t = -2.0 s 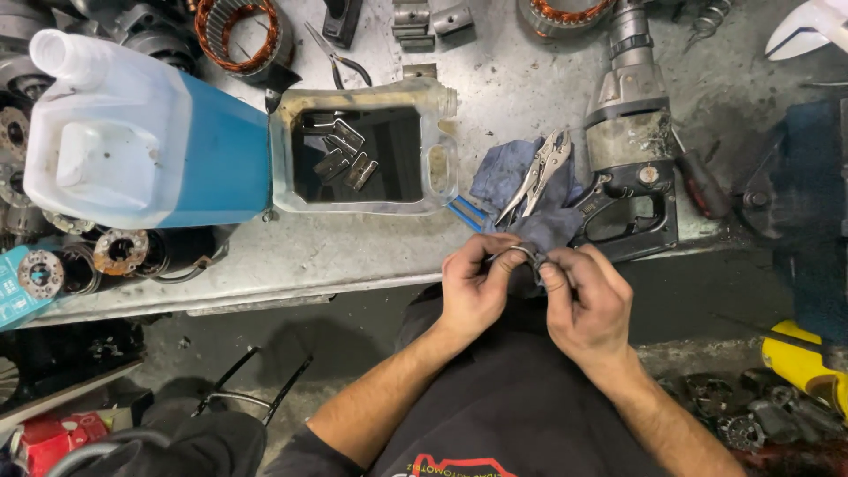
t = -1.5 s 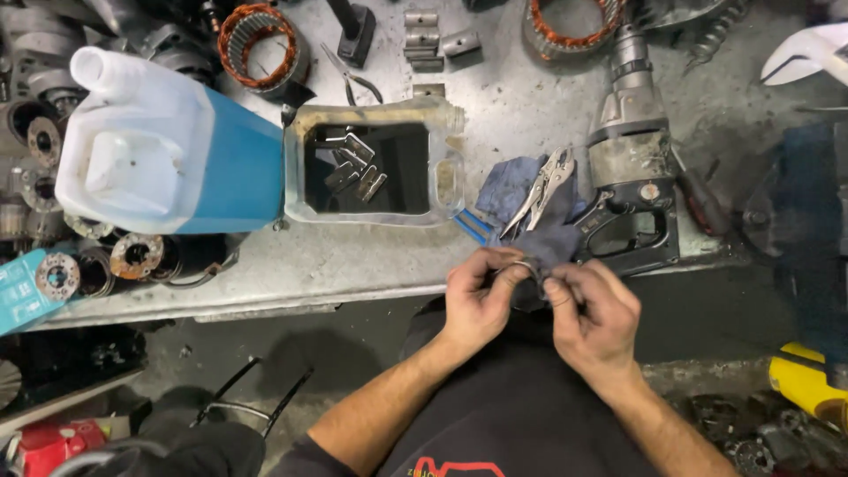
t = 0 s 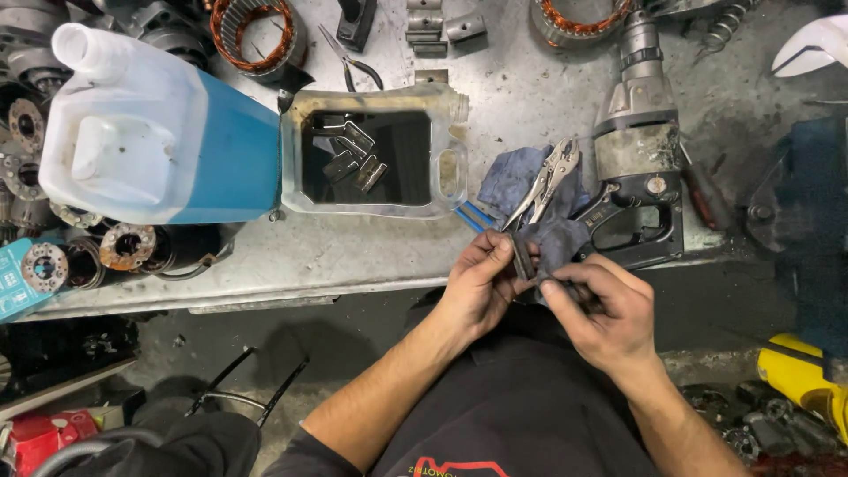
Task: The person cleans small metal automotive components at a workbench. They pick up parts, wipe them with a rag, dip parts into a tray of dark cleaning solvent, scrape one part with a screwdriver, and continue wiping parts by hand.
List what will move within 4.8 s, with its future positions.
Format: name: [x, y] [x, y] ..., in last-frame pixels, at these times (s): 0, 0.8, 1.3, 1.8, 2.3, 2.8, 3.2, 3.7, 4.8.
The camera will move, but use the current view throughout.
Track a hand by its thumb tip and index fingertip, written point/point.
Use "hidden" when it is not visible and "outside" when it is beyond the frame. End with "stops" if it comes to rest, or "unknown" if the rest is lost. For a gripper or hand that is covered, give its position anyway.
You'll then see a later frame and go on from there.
curved metal pole shoe with a hole: [521, 257] [549, 272] [528, 281] [532, 295] [529, 285] [528, 290] [513, 271] [507, 259] [495, 258]
blue-grey rag: [537, 209] [535, 217] [535, 216] [538, 223] [536, 223] [536, 222] [534, 219] [532, 212] [537, 226]
left hand: [502, 240]/[508, 245] [535, 263]/[549, 269] [515, 245]/[545, 273] [517, 242]/[541, 283] [512, 244]/[534, 288] [508, 241]/[534, 292] [501, 241]/[524, 262] [491, 246]/[519, 241] [472, 238]/[500, 237]
right hand: [547, 283]/[556, 273] [596, 221]/[607, 223] [531, 298]/[536, 271] [556, 315]/[561, 301] [549, 308]/[547, 289] [559, 313]/[551, 296] [587, 266]/[598, 260] [514, 281]/[516, 263] [551, 310]/[538, 278]

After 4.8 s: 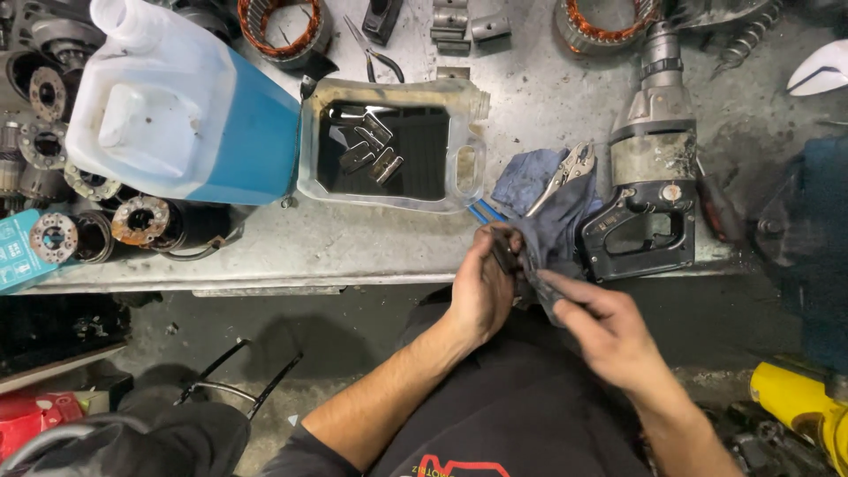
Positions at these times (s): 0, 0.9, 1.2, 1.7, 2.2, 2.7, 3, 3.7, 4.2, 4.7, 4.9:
curved metal pole shoe with a hole: [504, 253] [492, 243] [485, 251] [518, 253] [523, 261] [522, 266] [531, 273] [513, 265] [484, 245] [523, 259] [530, 273]
small metal screw: hidden hidden hidden hidden hidden hidden hidden hidden hidden [578, 265] [571, 281]
left hand: [482, 233]/[509, 233] [459, 227]/[495, 218] [476, 236]/[489, 229] [508, 249]/[517, 232] [518, 262]/[533, 254] [523, 265]/[540, 263] [522, 261]/[540, 267] [512, 249]/[533, 258] [470, 223]/[497, 244] [528, 269]/[538, 219] [529, 270]/[557, 239]
right hand: [557, 307]/[545, 275] [530, 308]/[521, 274] [606, 294]/[569, 274] [576, 314]/[556, 281] [562, 318]/[553, 281] [560, 321]/[544, 267] [543, 322]/[538, 266] [573, 281]/[570, 228] [601, 250]/[592, 235] [586, 268]/[575, 254] [573, 282]/[571, 266]

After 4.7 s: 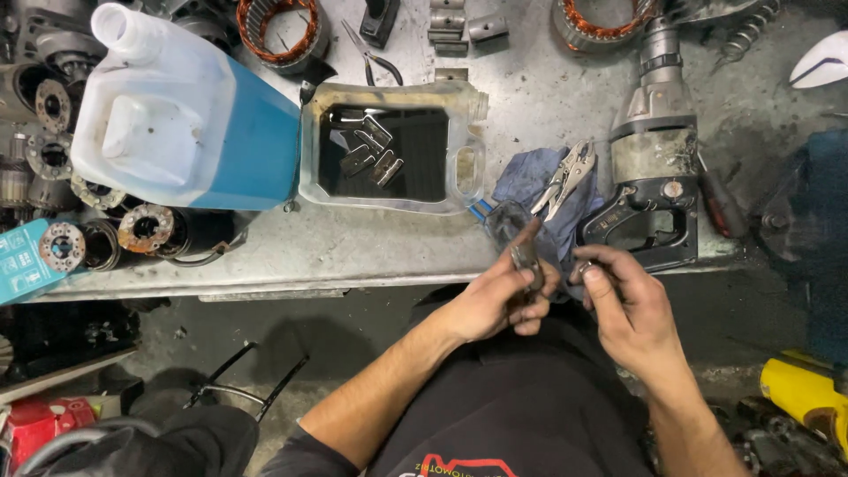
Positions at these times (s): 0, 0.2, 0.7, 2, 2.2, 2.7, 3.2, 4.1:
curved metal pole shoe with a hole: [526, 262] [533, 276] [543, 279] [602, 277] [622, 280] [731, 311] outside outside
small metal screw: [582, 268] [574, 284] [558, 291] [632, 294] [662, 303] [777, 338] outside outside
left hand: [531, 272]/[541, 222] [532, 273]/[560, 242] [538, 275]/[568, 250] [593, 279]/[617, 261] [620, 289]/[640, 262] [724, 332]/[745, 296] outside outside
right hand: [589, 270]/[579, 256] [577, 284]/[574, 268] [557, 302]/[562, 281] [622, 301]/[635, 280] [648, 306]/[662, 289] [745, 334]/[764, 317] outside outside

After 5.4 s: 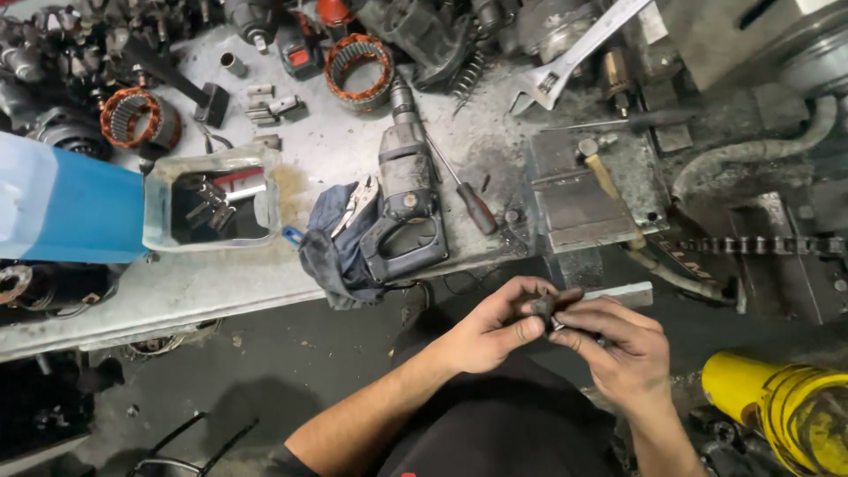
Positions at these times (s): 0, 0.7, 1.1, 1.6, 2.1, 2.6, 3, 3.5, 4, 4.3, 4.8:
curved metal pole shoe with a hole: [542, 310] [465, 291] [436, 286] [410, 260] [402, 270] [536, 281] [575, 268] [575, 262] [575, 267] [579, 273] [577, 275]
small metal screw: [556, 325] [502, 309] [474, 302] [465, 270] [469, 189] [476, 162] stops
bench vise handle bar: hidden hidden hidden hidden hidden [573, 329] [603, 346] [581, 341] [617, 329] [554, 357] [594, 356]
left hand: [540, 324]/[554, 295] [459, 314]/[470, 281] [432, 309]/[438, 277] [409, 286]/[418, 254] [395, 262]/[410, 266] [527, 277]/[528, 276] [566, 267]/[560, 268] [565, 260]/[560, 259] [563, 266]/[558, 263] [568, 273]/[565, 269] [566, 274]/[562, 271]
right hand: [559, 334]/[565, 314] [508, 308]/[502, 302] [481, 302]/[475, 292] [463, 268]/[465, 259] [465, 194]/[476, 178] [591, 362]/[601, 350] [585, 348]/[597, 335] [562, 376]/[551, 356] [586, 376]/[582, 344] [569, 373]/[565, 353] [586, 367]/[594, 353]

